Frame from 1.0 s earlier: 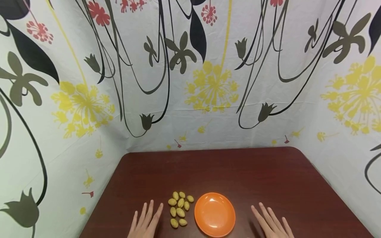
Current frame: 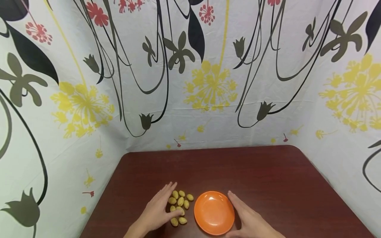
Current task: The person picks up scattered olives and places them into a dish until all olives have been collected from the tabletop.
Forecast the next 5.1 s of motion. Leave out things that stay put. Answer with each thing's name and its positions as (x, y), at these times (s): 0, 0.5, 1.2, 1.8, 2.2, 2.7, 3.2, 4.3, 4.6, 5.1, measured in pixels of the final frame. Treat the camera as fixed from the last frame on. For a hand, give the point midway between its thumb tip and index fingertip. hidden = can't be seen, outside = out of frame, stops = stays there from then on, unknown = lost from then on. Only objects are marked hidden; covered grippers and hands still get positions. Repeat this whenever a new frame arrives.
orange plate: (214, 213) (213, 211) (211, 205) stops
green olive: (190, 197) (190, 197) (190, 197) (190, 187) (196, 182) (208, 187) (215, 191) stops
left hand: (184, 195) (190, 193) (195, 195) (194, 186) (201, 181) (213, 186) (219, 190) (220, 191) (211, 186) (195, 182)
right hand: (229, 213) (224, 211) (221, 205) (221, 202) stops

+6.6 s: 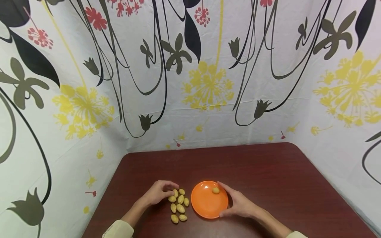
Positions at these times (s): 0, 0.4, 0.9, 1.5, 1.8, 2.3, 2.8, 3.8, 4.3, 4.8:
green olive: (176, 193) (175, 193) (176, 192) (182, 185) (189, 184) (199, 183) (205, 183) (210, 186) stops
left hand: (181, 191) (180, 191) (180, 190) (187, 183) (194, 182) (203, 181) (209, 181) (214, 184) stops

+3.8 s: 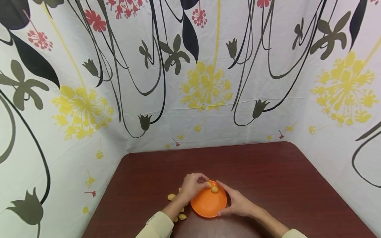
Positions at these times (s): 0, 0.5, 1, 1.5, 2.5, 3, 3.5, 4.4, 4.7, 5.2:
left hand: (213, 183) (214, 184) (213, 185) (213, 186) (212, 185) (207, 182) (198, 182) (180, 189) (178, 193) (177, 195)

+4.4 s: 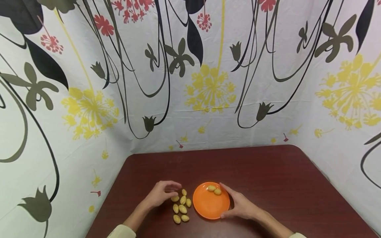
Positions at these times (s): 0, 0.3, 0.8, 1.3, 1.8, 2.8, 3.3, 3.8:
green olive: (175, 198) (175, 198) (175, 198) (175, 198) (178, 193) (195, 191) (201, 191) (203, 190)
left hand: (183, 190) (181, 194) (180, 196) (179, 196) (183, 191) (201, 189) (207, 189) (209, 189)

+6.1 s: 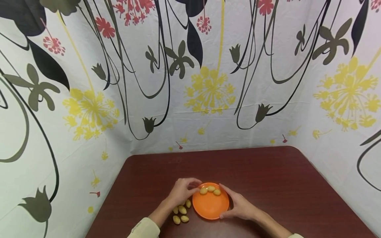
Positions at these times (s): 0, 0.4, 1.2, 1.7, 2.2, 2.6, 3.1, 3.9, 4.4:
left hand: (204, 187) (202, 187) (194, 186) (191, 188) (191, 190) (190, 192) (190, 193) unknown

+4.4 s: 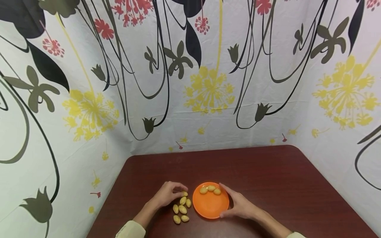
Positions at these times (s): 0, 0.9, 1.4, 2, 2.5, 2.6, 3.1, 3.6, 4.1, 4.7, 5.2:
green olive: (185, 194) (193, 190) (201, 191) (214, 193) (218, 195) (218, 195) stops
left hand: (190, 193) (198, 188) (206, 190) (218, 192) (223, 194) (224, 194) (225, 197) (226, 198) (227, 197) (226, 194) (210, 187)

